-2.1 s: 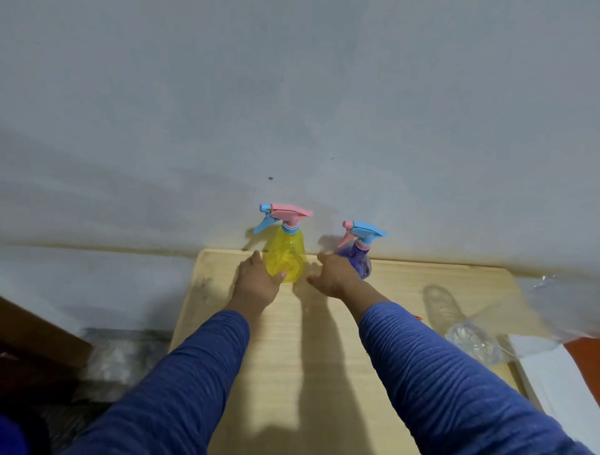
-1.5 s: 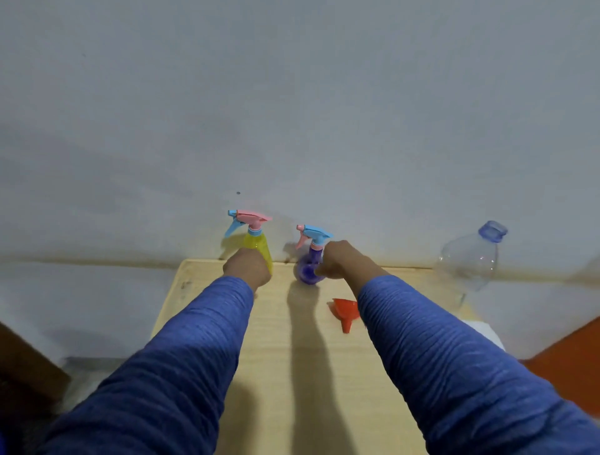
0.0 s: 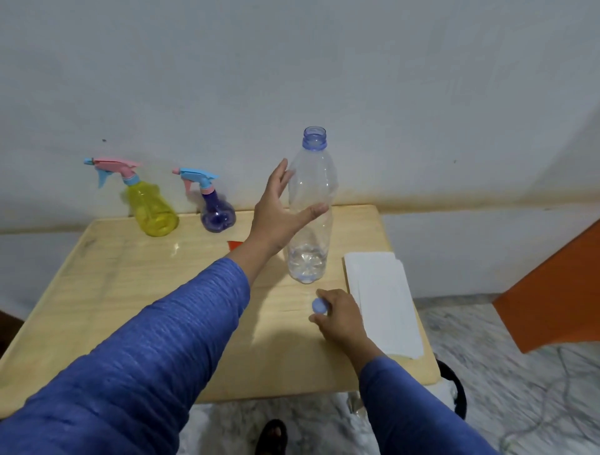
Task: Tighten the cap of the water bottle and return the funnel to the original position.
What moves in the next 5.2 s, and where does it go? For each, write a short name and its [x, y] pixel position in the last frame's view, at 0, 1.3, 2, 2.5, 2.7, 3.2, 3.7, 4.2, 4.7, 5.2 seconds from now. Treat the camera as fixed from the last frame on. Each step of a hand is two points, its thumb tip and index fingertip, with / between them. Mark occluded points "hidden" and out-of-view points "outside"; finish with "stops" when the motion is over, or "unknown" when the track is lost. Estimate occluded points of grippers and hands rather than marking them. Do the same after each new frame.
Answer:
clear plastic water bottle: [311, 208] [306, 214] [305, 213] [305, 215] [307, 216] [306, 214] [309, 209] [311, 208] [307, 203] [312, 167]
blue bottle cap: [320, 306] [308, 136] [306, 138] [306, 140] [311, 141] [308, 140] [312, 139] [316, 140] [311, 134] [317, 98]
red funnel: [234, 245] [234, 245] [234, 245] [234, 245] [234, 245] [234, 245] [234, 245] [234, 245] [244, 252] [260, 218]
left hand: [328, 205]/[284, 162] [321, 209]/[293, 159] [319, 212]/[295, 163] [319, 213]/[295, 164] [322, 213]/[296, 165] [323, 212]/[295, 165] [321, 236]/[294, 183] [290, 253]/[280, 216] [238, 247]/[254, 238] [261, 230]/[252, 205]
right hand: [310, 315]/[318, 290] [310, 145]/[304, 119] [305, 146]/[299, 131] [306, 152]/[302, 134] [302, 153]/[312, 140] [294, 145]/[310, 135] [297, 199]/[327, 154] [291, 227]/[322, 195] [286, 222]/[322, 193] [292, 184]/[324, 159]

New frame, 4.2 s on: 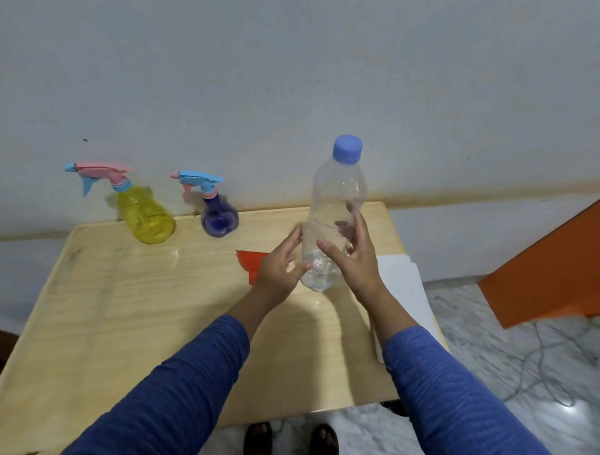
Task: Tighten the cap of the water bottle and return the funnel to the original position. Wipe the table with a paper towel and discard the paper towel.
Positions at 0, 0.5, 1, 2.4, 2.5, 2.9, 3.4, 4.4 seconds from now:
clear plastic water bottle: [333, 218] [329, 214] [331, 171] [315, 158] stops
blue bottle cap: [347, 148] [342, 144] [344, 97] [327, 86] stops
red funnel: [250, 264] [255, 262] [267, 221] stops
left hand: [311, 266]/[297, 225] [250, 257]/[265, 246] [271, 236]/[259, 208] [275, 238]/[258, 232] [270, 240]/[258, 236] [274, 225]/[273, 220] [368, 275]/[367, 268] [384, 323]/[392, 318]
right hand: [317, 243]/[345, 204] [309, 237]/[346, 202] [312, 192]/[344, 162] [317, 236]/[333, 218] [322, 244]/[332, 237] [343, 247]/[353, 247] [415, 308]/[423, 317] [395, 350]/[394, 348]

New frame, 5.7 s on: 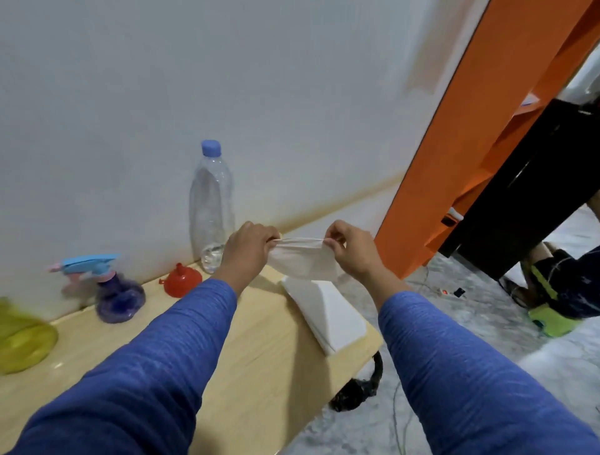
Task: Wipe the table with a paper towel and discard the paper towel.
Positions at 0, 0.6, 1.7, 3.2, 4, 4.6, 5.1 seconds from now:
white paper towel: [304, 259] [216, 307] [178, 326] [82, 432] [250, 340] outside outside
left hand: [273, 237]/[277, 238] [198, 329]/[192, 334] [170, 334]/[150, 317] [70, 446]/[43, 424] [245, 348]/[231, 326] outside outside
right hand: [327, 239]/[329, 241] [253, 304]/[252, 305] [185, 330]/[184, 304] [98, 436]/[91, 402] [263, 347]/[259, 322] outside/[114, 451] outside

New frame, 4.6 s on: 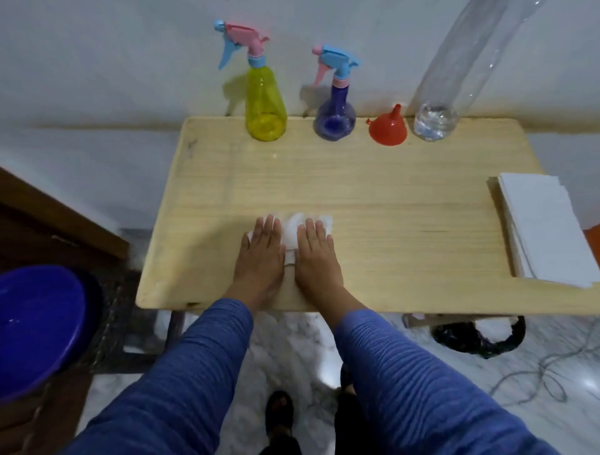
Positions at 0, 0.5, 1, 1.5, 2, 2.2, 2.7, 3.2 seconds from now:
white paper towel: [291, 235] [233, 267] [332, 274] [436, 267] [434, 283] [439, 293] outside outside
left hand: [279, 243]/[273, 216] [223, 278]/[214, 248] [326, 283]/[319, 252] [435, 278]/[423, 248] [435, 315]/[426, 292] [438, 314]/[427, 309] outside outside
right hand: [304, 250]/[304, 224] [249, 283]/[244, 251] [342, 290]/[343, 260] [445, 284]/[442, 258] [442, 316]/[437, 295] [455, 310]/[450, 293] outside outside

